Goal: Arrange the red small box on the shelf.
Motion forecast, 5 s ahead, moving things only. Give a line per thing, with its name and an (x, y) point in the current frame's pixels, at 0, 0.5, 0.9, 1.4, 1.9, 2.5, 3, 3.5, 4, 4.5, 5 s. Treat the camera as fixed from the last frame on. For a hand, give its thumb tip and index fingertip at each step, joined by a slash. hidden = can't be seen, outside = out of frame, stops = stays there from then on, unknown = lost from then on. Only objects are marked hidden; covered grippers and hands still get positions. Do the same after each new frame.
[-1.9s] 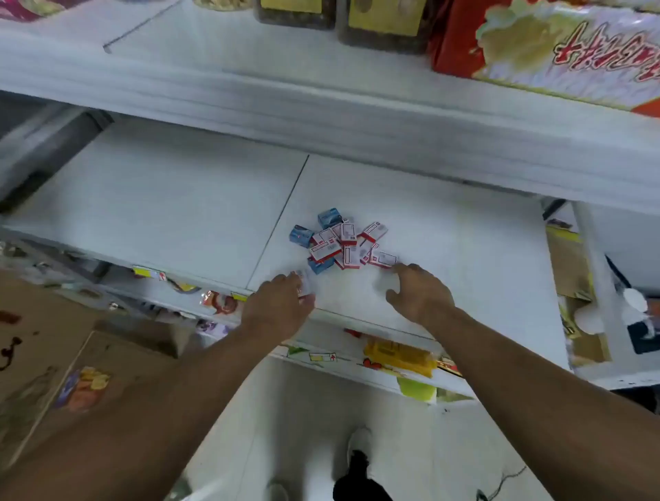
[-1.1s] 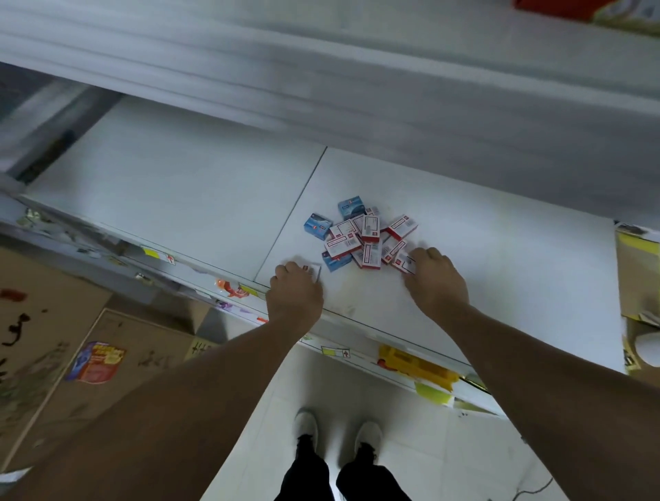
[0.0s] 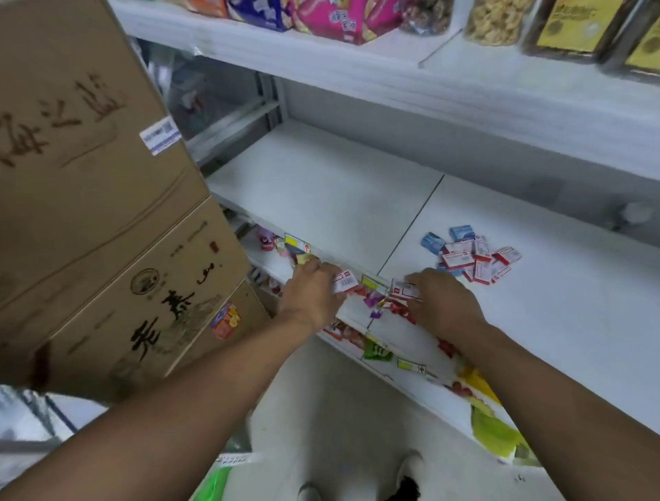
small red and white box: (344, 281) (292, 274) (294, 243) (310, 225) (348, 220) (379, 221) (379, 220) (379, 220) (379, 220) (380, 221) (383, 215)
small red and white box: (405, 290) (348, 268) (345, 239) (339, 230) (370, 238) (379, 243) (375, 238) (367, 234) (368, 232) (374, 230) (376, 222)
left hand: (346, 290)/(340, 269) (296, 281)/(290, 267) (294, 249)/(288, 232) (307, 227)/(306, 217) (348, 225)/(347, 208) (378, 223)/(385, 211) (361, 225)/(379, 203) (345, 226)/(351, 206) (353, 221)/(353, 224) (359, 208)/(369, 219) (364, 198)/(377, 208)
right hand: (409, 298)/(406, 278) (351, 277)/(350, 262) (349, 247)/(346, 232) (344, 238)/(343, 232) (370, 248)/(372, 240) (379, 251)/(383, 241) (376, 246)/(380, 237) (369, 242)/(374, 226) (385, 237)/(385, 232) (395, 219)/(386, 223) (397, 209)/(388, 214)

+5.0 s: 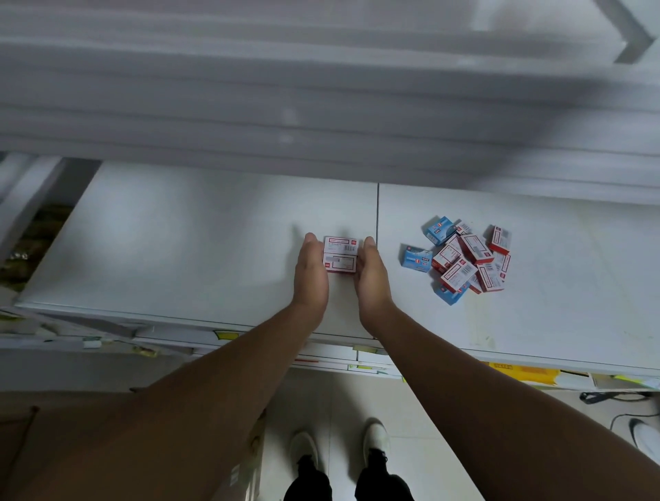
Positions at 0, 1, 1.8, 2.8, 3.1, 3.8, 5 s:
left hand: (311, 238)/(334, 243) (367, 287)/(346, 254) (517, 355)/(507, 312) outside (644, 416)/(599, 366) (541, 346)/(503, 312) (470, 286)/(450, 264)
right hand: (367, 242)/(350, 245) (413, 303)/(417, 277) (567, 410)/(575, 376) outside outside (604, 362)/(584, 326) (512, 289)/(487, 271)

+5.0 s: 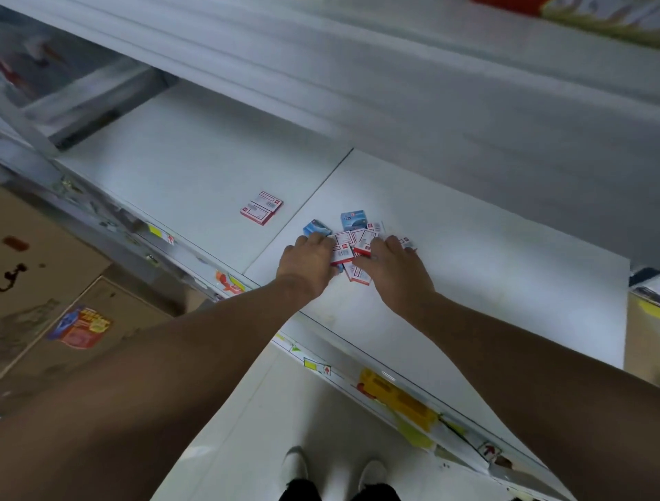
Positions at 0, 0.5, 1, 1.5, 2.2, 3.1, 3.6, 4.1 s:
small red and white box: (341, 252) (322, 259) (227, 321) (111, 390) (30, 393) (103, 265) (132, 242) (192, 229)
small red and white box: (358, 273) (350, 275) (297, 323) (211, 380) (139, 382) (157, 281) (164, 275) (214, 265)
left hand: (337, 266)/(331, 241) (322, 270)/(313, 249) (224, 341)/(212, 317) (105, 415)/(95, 376) (22, 413)/(19, 384) (100, 279)/(101, 259) (125, 253)/(127, 235) (185, 237)/(195, 214)
right hand: (380, 289)/(362, 262) (354, 292)/(349, 261) (305, 332)/(292, 313) (213, 399)/(194, 367) (127, 402)/(119, 367) (149, 289)/(146, 268) (147, 284)/(159, 260) (199, 269)/(212, 250)

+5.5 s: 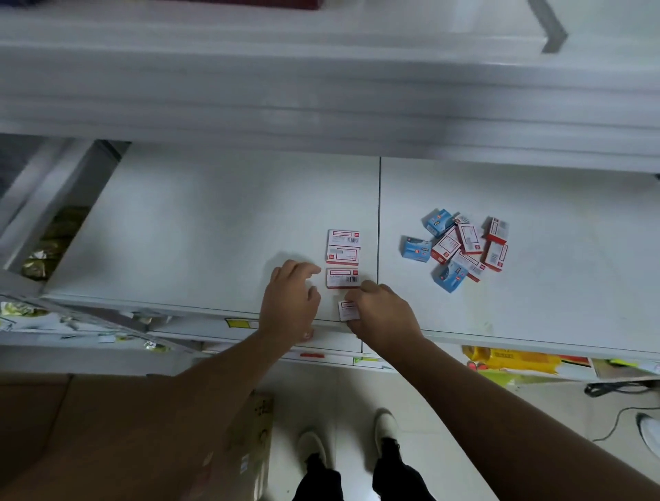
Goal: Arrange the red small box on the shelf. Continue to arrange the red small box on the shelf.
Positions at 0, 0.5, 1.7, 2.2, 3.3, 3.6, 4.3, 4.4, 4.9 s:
small red and white box: (342, 277) (342, 277) (342, 269) (342, 248) (345, 242) stops
small red and white box: (350, 310) (340, 304) (343, 286) (342, 264) (346, 259) stops
left hand: (313, 287)/(317, 270) (304, 307)/(312, 294) (318, 270)/(318, 262) (321, 241)/(336, 238) (352, 269)/(340, 243) (389, 286)/(379, 260) (632, 388)/(606, 343) outside/(644, 358) outside
right hand: (350, 318)/(348, 296) (335, 312)/(338, 287) (361, 270)/(364, 256) (363, 245)/(361, 234) (396, 282)/(405, 257) (435, 302)/(444, 273) outside outside outside

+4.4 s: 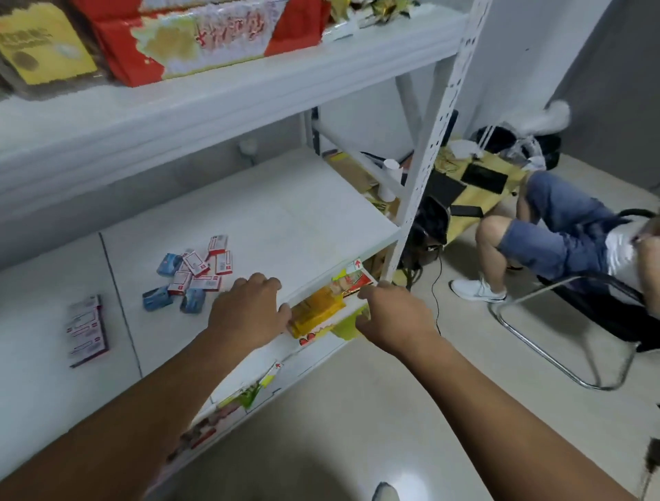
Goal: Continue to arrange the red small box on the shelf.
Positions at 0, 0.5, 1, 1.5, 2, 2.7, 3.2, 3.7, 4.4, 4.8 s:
small red and white box: (195, 262) (195, 262) (195, 262) (195, 262) (195, 262) (195, 262) (200, 252) (212, 274) outside outside
small red and white box: (224, 262) (224, 262) (224, 262) (224, 262) (224, 262) (234, 266) (269, 261) (266, 265) (250, 413) outside
left hand: (292, 301)/(281, 281) (324, 279)/(308, 268) (254, 279)/(239, 275) (245, 283)/(225, 283) (253, 293)/(232, 298) (235, 299)/(224, 303) (207, 257)/(186, 265) (218, 279)/(197, 272) outside outside
right hand: (360, 315)/(361, 298) (369, 281)/(365, 264) (296, 265)/(287, 251) (283, 261)/(268, 252) (268, 265)/(247, 257) (243, 261)/(227, 259) (278, 264)/(262, 255) (274, 268)/(257, 259) (268, 415)/(230, 419) outside

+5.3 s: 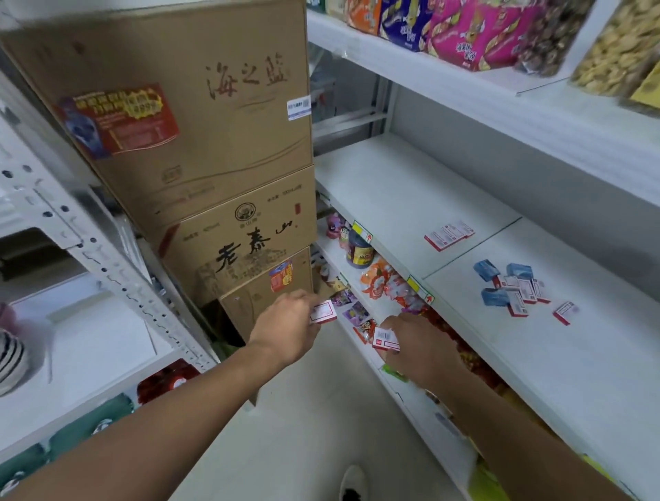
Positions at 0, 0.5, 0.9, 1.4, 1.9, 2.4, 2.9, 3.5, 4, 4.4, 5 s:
small red and white box: (322, 312) (341, 262) (366, 247) (389, 251) (414, 247) (427, 248) (425, 244) (425, 243) (425, 243) (427, 241) (434, 237)
small red and white box: (386, 340) (388, 285) (401, 277) (407, 286) (426, 275) (424, 272) (418, 256) (410, 249) (414, 243) (420, 241) (426, 237)
left hand: (316, 323)/(323, 304) (327, 274)/(341, 255) (361, 251)/(367, 242) (383, 253)/(393, 245) (409, 248)/(424, 237) (420, 250)/(437, 240) (410, 236)/(418, 233) (389, 241)/(397, 240) (408, 233)/(413, 236) (416, 224)/(424, 231) (428, 218)/(438, 226)
right hand: (385, 349)/(381, 325) (385, 293)/(383, 272) (393, 282)/(398, 269) (405, 296)/(411, 281) (416, 282)/(426, 269) (419, 279)/(427, 270) (412, 264)/(422, 252) (408, 260)/(417, 251) (429, 250)/(440, 245) (432, 243)/(444, 243) (440, 237)/(447, 235)

